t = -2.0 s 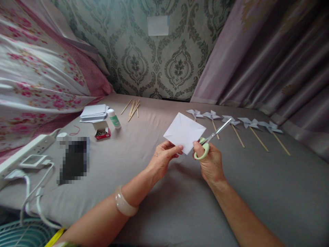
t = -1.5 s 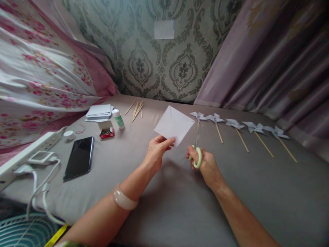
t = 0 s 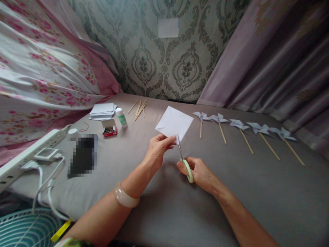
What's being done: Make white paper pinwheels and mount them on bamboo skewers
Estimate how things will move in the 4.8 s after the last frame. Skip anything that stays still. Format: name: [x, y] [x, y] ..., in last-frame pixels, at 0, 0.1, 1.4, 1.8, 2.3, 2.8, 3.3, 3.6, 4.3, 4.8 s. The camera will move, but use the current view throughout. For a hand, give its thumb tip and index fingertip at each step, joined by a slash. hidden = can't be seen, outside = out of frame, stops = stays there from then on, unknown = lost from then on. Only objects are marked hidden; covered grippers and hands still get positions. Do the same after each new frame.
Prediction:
white paper square with diagonal slits: [174, 124] [174, 124] [173, 122] [178, 125] [179, 127] [177, 127] [176, 127] [175, 126] [166, 124] [161, 122]
scissors with pale green handles: [184, 161] [183, 161] [184, 159] [185, 158] [186, 158] [184, 160] [184, 159] [184, 158] [183, 166] [191, 165]
left hand: [179, 137]/[175, 139] [178, 137]/[175, 138] [178, 136]/[175, 137] [182, 139]/[179, 141] [183, 140]/[181, 141] [178, 135]/[174, 138] [177, 134]/[172, 137] [176, 134]/[172, 137] [168, 130]/[164, 133] [162, 128]/[155, 133]
right hand: [173, 164]/[181, 172] [173, 165]/[181, 171] [177, 162]/[183, 170] [177, 161]/[184, 168] [179, 161]/[184, 168] [177, 161]/[183, 171] [175, 162]/[183, 171] [175, 162]/[182, 171] [176, 172]/[185, 179] [195, 171]/[198, 173]

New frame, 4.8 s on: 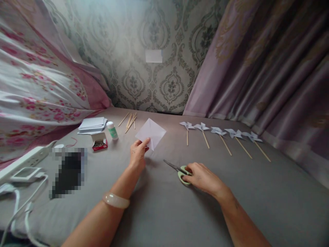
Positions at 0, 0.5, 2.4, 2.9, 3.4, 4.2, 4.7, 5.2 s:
white paper square with diagonal slits: [151, 133] [149, 134] [150, 137] [149, 142] [148, 147] [167, 133] [162, 138] [164, 140]
scissors with pale green handles: [179, 171] [179, 174] [181, 178] stops
green and white glue stick: [112, 131] [112, 131] [112, 131] [112, 130] [134, 120] [188, 125] [182, 135] [180, 133]
right hand: [184, 176]/[187, 178] [187, 179]/[190, 184] [104, 138]/[111, 133] [108, 138]/[111, 133] [124, 129]/[131, 124] [189, 127]/[185, 122] [183, 134]/[181, 133] [179, 133]/[181, 129]

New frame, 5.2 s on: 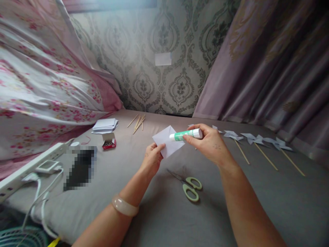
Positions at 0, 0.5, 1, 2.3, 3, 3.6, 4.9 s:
white paper square with diagonal slits: [168, 141] [166, 142] [164, 142] [162, 141] stops
green and white glue stick: [185, 135] [178, 139] [173, 141] [172, 142] [172, 140] [175, 141] [169, 140]
left hand: [168, 144]/[166, 142] [170, 143]/[168, 144] [167, 142]/[167, 143] [162, 142]/[162, 144] stops
right hand: [184, 135]/[187, 131] [177, 142]/[177, 136] [176, 145]/[171, 140] [176, 145]/[169, 140] [169, 144]/[172, 136] [179, 144]/[174, 138] [172, 145]/[168, 135]

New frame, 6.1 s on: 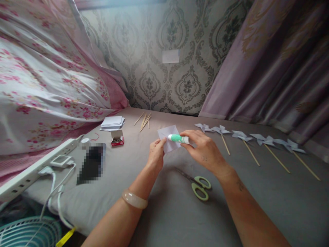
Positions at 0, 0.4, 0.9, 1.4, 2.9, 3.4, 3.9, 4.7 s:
white paper square with diagonal slits: [169, 139] [171, 139] [170, 139] [171, 139] hidden hidden [165, 144] [182, 138]
green and white glue stick: [178, 139] [182, 138] [180, 140] [187, 136] [131, 124] [128, 126] stops
right hand: [182, 143]/[179, 136] [180, 139]/[185, 134] [186, 144]/[178, 139] [188, 130]/[192, 137] [126, 128]/[129, 127] [125, 133]/[127, 130] [141, 118]/[139, 119] [198, 142]/[191, 142]

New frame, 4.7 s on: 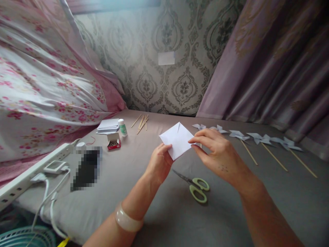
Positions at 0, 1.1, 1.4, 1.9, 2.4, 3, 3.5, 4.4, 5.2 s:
white paper square with diagonal slits: [178, 140] [171, 136] [172, 135] [175, 136] [173, 137] [173, 138] [178, 146] [183, 148] [176, 147]
left hand: [174, 145]/[176, 135] [170, 140]/[169, 137] [172, 140]/[171, 139] [176, 141]/[177, 139] [178, 144]/[176, 141] [178, 144]/[176, 142] [178, 149]/[177, 146] [178, 145]/[176, 148] [176, 149]/[174, 149]
right hand: [194, 144]/[187, 144] [175, 152]/[174, 152] [177, 147]/[177, 148] [180, 144]/[181, 147] [179, 146]/[180, 148] [178, 147]/[179, 150] [185, 142]/[188, 137] [179, 145]/[180, 144] [175, 145]/[177, 144]

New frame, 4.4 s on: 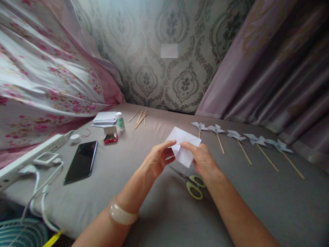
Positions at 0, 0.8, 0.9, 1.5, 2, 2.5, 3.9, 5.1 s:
white paper square with diagonal slits: [182, 145] [176, 144] [172, 144] [169, 142] [171, 142] [170, 142] [176, 142] [174, 142]
left hand: [178, 142]/[176, 145] [176, 146]/[173, 146] [172, 144]/[169, 143] [167, 143]/[166, 141] [171, 143]/[168, 143] [170, 143]/[168, 140] [177, 145]/[175, 146] [176, 146]/[174, 147]
right hand: [179, 142]/[180, 141] [176, 141]/[176, 141] [182, 137]/[180, 137] [175, 154]/[174, 156] [179, 147]/[177, 147] [177, 154]/[175, 154] [181, 144]/[181, 147] [178, 147]/[178, 150]

